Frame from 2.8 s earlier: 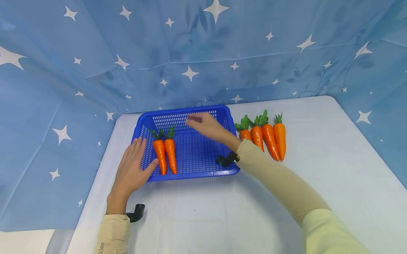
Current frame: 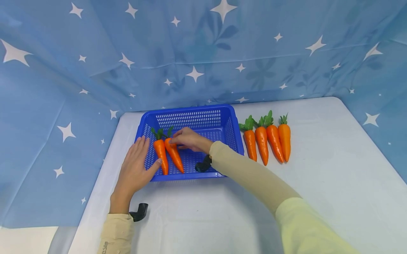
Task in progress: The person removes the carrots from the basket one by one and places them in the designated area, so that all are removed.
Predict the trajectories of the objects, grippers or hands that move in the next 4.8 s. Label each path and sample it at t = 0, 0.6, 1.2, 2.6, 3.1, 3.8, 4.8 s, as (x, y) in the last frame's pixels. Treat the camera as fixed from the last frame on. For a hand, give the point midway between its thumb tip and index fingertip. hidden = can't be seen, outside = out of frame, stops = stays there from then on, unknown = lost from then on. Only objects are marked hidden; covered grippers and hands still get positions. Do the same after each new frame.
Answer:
orange toy carrot with green leaves: (173, 151) (173, 151) (173, 152) (175, 149) (178, 147) (180, 144) (190, 138)
right hand: (173, 141) (172, 142) (173, 144) (175, 141) (178, 138) (180, 134) (192, 126)

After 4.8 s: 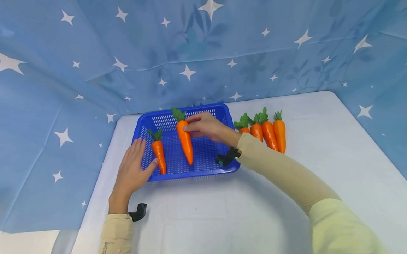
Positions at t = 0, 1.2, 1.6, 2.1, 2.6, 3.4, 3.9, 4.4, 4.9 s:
orange toy carrot with green leaves: (185, 138) (208, 132) (215, 131) (225, 128) (237, 125) (260, 126) (274, 126) (288, 127) (294, 130)
right hand: (187, 125) (211, 118) (218, 117) (229, 115) (241, 112) (265, 112) (280, 112) (294, 115) (300, 118)

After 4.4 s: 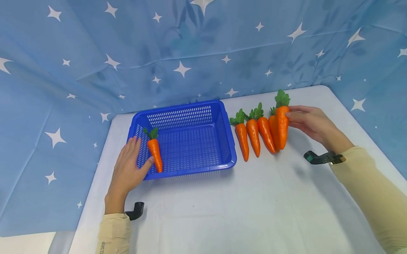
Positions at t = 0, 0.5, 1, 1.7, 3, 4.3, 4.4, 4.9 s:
orange toy carrot with green leaves: (282, 122) (289, 125) (288, 128) (283, 128) (278, 129) stops
right hand: (289, 110) (295, 113) (296, 116) (294, 118) (311, 101) (267, 83) (262, 83) (241, 82)

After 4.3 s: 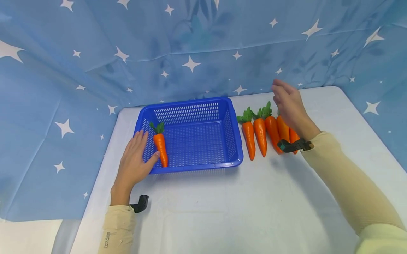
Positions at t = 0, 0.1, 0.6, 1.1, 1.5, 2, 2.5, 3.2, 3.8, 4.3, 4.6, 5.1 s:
right hand: (278, 82) (272, 81) (251, 80) (229, 82) (212, 86) (190, 95) (179, 102) (171, 115) (163, 125) (160, 130) (159, 132) (158, 135)

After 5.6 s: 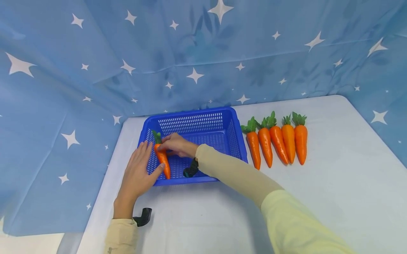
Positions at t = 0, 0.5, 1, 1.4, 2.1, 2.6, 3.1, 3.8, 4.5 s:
orange toy carrot with green leaves: (163, 157) (162, 157) (162, 156) (166, 153) (172, 147) (182, 142) (193, 139) (209, 131) (228, 125)
right hand: (161, 147) (160, 147) (161, 145) (165, 142) (171, 134) (182, 128) (194, 124) (212, 116) (232, 111)

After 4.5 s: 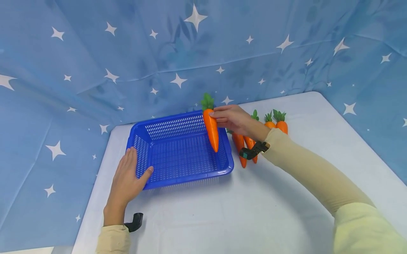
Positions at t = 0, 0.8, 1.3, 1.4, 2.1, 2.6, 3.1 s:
orange toy carrot with green leaves: (211, 125) (239, 121) (254, 120) (257, 120) (284, 126) (297, 126) hidden
right hand: (215, 111) (243, 108) (258, 107) (260, 107) (287, 109) (301, 113) unknown

